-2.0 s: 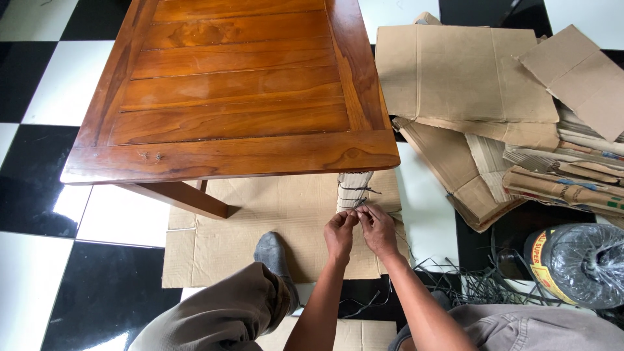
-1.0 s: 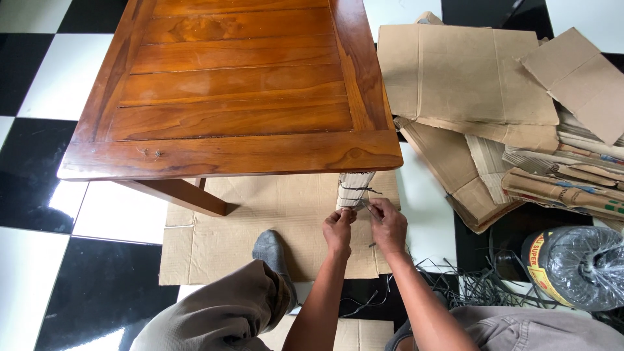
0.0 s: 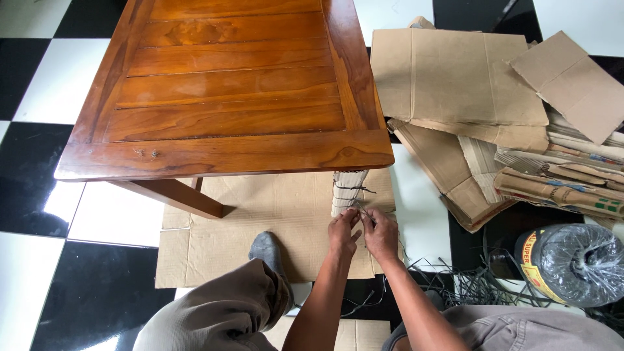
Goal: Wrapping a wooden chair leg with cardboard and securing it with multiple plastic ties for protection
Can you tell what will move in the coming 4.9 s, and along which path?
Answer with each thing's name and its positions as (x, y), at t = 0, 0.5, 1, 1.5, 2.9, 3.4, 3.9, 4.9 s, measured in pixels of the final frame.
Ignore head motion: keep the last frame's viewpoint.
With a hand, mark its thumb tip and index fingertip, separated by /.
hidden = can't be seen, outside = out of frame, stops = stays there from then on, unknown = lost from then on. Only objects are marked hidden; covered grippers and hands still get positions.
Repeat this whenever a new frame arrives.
black plastic tie: hidden hidden hidden hidden (423, 264) (409, 257) (380, 241) (367, 197)
left hand: (355, 210)/(355, 209) (354, 208)/(354, 207) (358, 221)/(357, 224) (385, 245)/(383, 249) (382, 257)/(380, 254) (398, 252)/(392, 252) (388, 243)/(386, 248) (349, 188)/(351, 185)
right hand: (363, 215)/(364, 218) (360, 218)/(360, 222) (373, 238)/(371, 238) (416, 262)/(415, 261) (436, 274)/(431, 262) (421, 263)/(411, 254) (398, 253)/(397, 247) (386, 188)/(388, 190)

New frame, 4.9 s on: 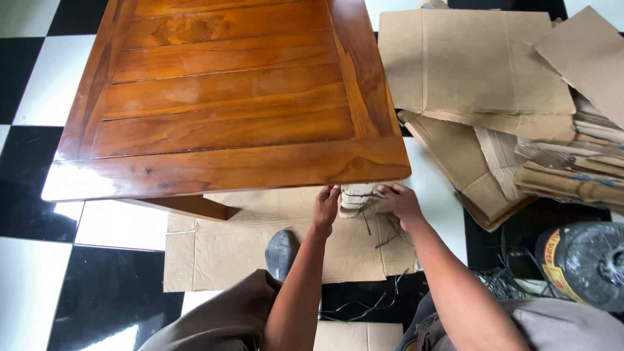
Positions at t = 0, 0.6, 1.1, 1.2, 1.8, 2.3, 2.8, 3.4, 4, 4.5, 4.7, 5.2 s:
black plastic tie: (359, 195) (354, 202) (353, 213) (353, 214) (352, 217) (353, 218) (354, 219) (349, 220) (350, 219) stops
left hand: (339, 186)/(341, 183) (333, 195)/(332, 194) (339, 221)/(337, 220) (343, 223)/(342, 223) (350, 221)/(348, 223) (353, 225)/(351, 225) (352, 232)/(352, 228) (345, 225)/(345, 226) (346, 226)/(347, 220) (348, 229)/(347, 219) (351, 230)/(349, 220) (349, 227)/(347, 225)
right hand: (378, 185)/(380, 186) (367, 203)/(374, 180) (366, 216)/(368, 225) (363, 222)/(362, 225) (353, 235)/(353, 236) (359, 226)/(360, 225) (349, 220)/(350, 220) (354, 226)/(349, 223) (354, 221)/(353, 224) (354, 226)/(349, 222) (356, 228)/(350, 225) (363, 221)/(363, 220)

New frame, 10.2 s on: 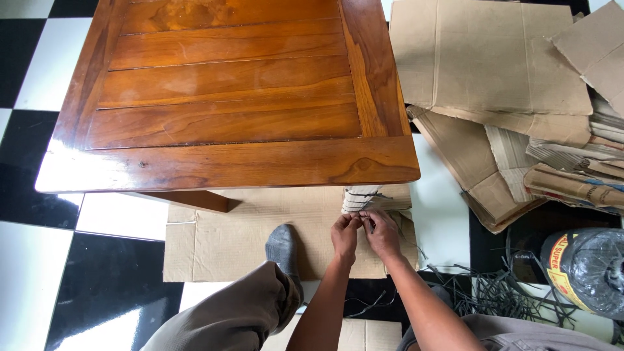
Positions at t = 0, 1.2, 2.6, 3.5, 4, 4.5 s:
left hand: (358, 217)/(358, 216) (357, 215)/(360, 218) (362, 212)/(361, 213) (360, 210)/(360, 213) (351, 229)/(351, 227) (314, 204)/(311, 201)
right hand: (363, 220)/(360, 215) (364, 217)/(366, 216) (369, 222)/(367, 221) (368, 228)/(366, 231) (378, 235)/(378, 237) (405, 205)/(399, 215)

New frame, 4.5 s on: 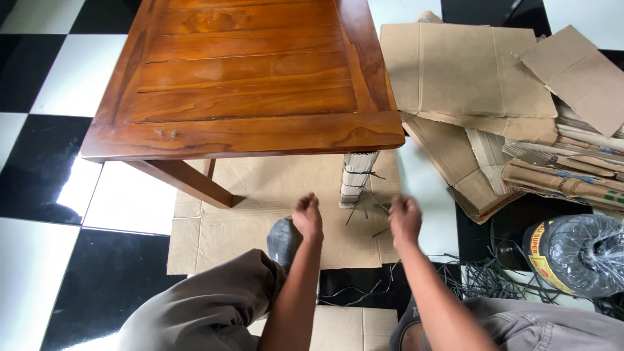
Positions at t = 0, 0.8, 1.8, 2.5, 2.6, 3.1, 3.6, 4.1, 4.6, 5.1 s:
polished wooden chair: (249, 70) (252, 69) (248, 66) (251, 78) (250, 85) (261, 81) (260, 89) (238, 91) (232, 77) (229, 92)
cardboard leg wrap: (357, 177) (357, 177) (340, 175) (345, 182) (344, 186) (348, 181) (349, 193) (329, 196) (346, 148) (344, 128)
large flat cardboard sheet: (288, 208) (288, 208) (288, 208) (288, 208) (288, 208) (288, 208) (288, 208) (264, 206) (276, 190) (273, 194)
left hand: (315, 198)/(313, 195) (243, 175)/(244, 165) (166, 120)/(191, 139) (173, 132)/(194, 149) (171, 138)/(189, 156) (191, 155)/(202, 177) (140, 121)/(127, 140) (93, 119)/(99, 149) (117, 148)/(128, 178) (117, 172)/(141, 204)
right hand: (397, 195)/(392, 205) (366, 99)/(382, 96) (367, 98)/(377, 91) (378, 109)/(387, 99) (374, 115)/(380, 103) (378, 111)/(387, 103) (394, 130)/(394, 118) (363, 139)/(364, 120) (374, 59)/(370, 51) (372, 38)/(363, 53)

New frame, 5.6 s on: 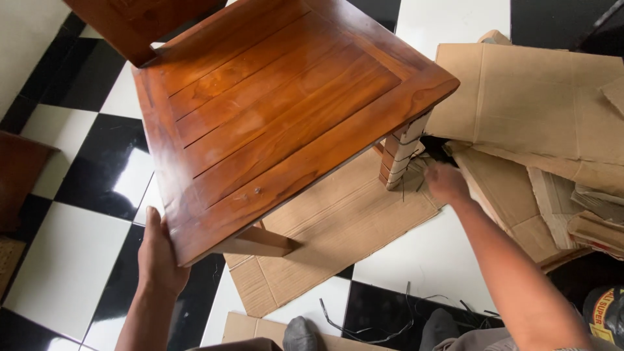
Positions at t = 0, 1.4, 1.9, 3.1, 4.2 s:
polished wooden chair: (278, 115) (280, 113) (250, 131) (264, 119) (284, 116)
cardboard leg wrap: (407, 151) (411, 151) (393, 152) (372, 154) (415, 145)
black plastic tie: (423, 175) (325, 221) (297, 229) (355, 146) (442, 255)
large flat cardboard sheet: (322, 214) (322, 214) (322, 214) (297, 224) (297, 250)
left hand: (146, 217)/(177, 211) (250, 268)/(247, 256) (238, 263)/(234, 264) (314, 247)/(292, 228) (414, 275)/(413, 237)
right hand: (425, 171)/(429, 177) (350, 193)/(350, 191) (344, 158)/(324, 139) (392, 82)/(366, 75) (450, 246)/(441, 231)

